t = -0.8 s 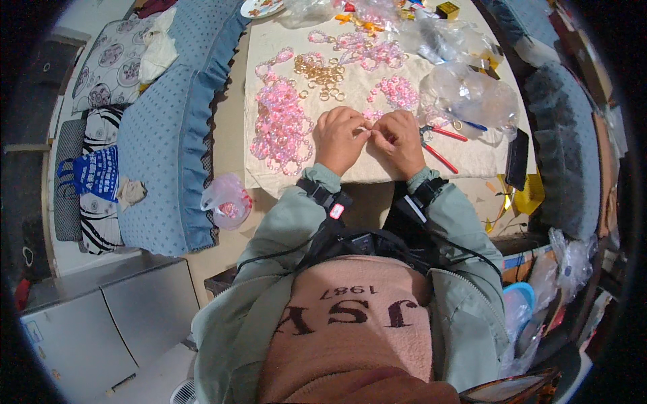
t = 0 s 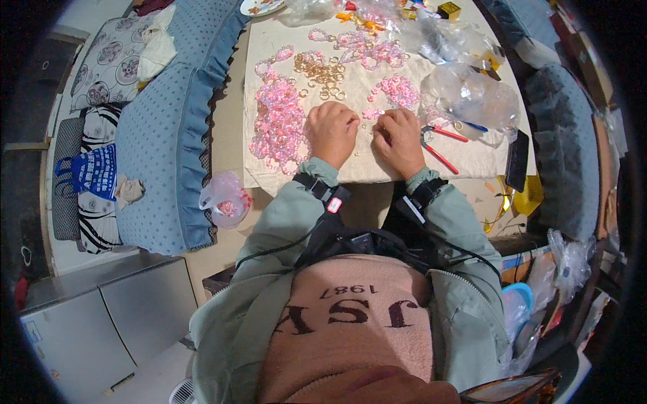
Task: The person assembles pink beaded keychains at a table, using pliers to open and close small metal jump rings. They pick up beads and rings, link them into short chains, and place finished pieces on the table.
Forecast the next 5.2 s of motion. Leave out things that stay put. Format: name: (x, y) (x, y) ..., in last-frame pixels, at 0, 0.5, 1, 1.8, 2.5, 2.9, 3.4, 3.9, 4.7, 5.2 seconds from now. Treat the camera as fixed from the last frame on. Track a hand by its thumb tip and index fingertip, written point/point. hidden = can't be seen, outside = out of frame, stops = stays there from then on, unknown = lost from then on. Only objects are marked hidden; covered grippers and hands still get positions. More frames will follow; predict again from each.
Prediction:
large clear plastic bag with pink beads: (516, 331) (516, 331) (516, 331) (516, 331) (516, 331) (516, 331) (516, 331) (502, 345) (499, 345) (500, 337)
left hand: (357, 122)/(355, 121) (361, 128)/(358, 125) (353, 125)/(353, 123) (343, 136)/(350, 136) (354, 138)/(357, 134) (369, 132)/(366, 128) (363, 122)/(363, 120) (365, 117)/(373, 113) (319, 150)/(327, 143) (290, 149)/(295, 142)
right hand: (381, 132)/(380, 125) (379, 133)/(381, 126) (382, 137)/(378, 128) (387, 136)/(380, 131) (423, 130)/(416, 121) (514, 225)/(514, 218) (506, 337)/(509, 331) (492, 347)/(497, 343) (485, 318)/(489, 316) (495, 333)/(496, 335)

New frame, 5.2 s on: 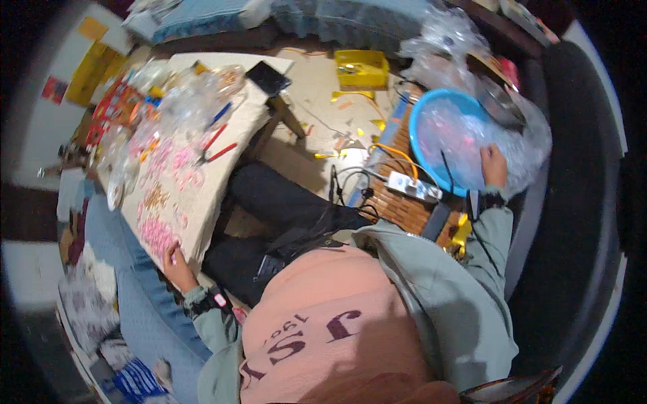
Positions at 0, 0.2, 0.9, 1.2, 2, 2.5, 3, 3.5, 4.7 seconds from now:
large clear plastic bag with pink beads: (478, 143) (479, 142) (349, 122) stops
left hand: (176, 248)/(176, 242) (179, 242)/(179, 236) (186, 267)/(185, 262) (182, 268)/(181, 263) (186, 249)/(185, 247) (225, 313)/(229, 328) (221, 325)/(222, 327) (219, 324)/(217, 327) (128, 233)/(128, 223)
right hand: (482, 150)/(488, 150) (493, 146)/(499, 151) (362, 86)/(354, 81) (246, 143)/(237, 140) (195, 181)/(183, 187) (211, 192)/(206, 195) (216, 191)/(210, 193) (218, 208)/(209, 207) (242, 144)/(234, 140)

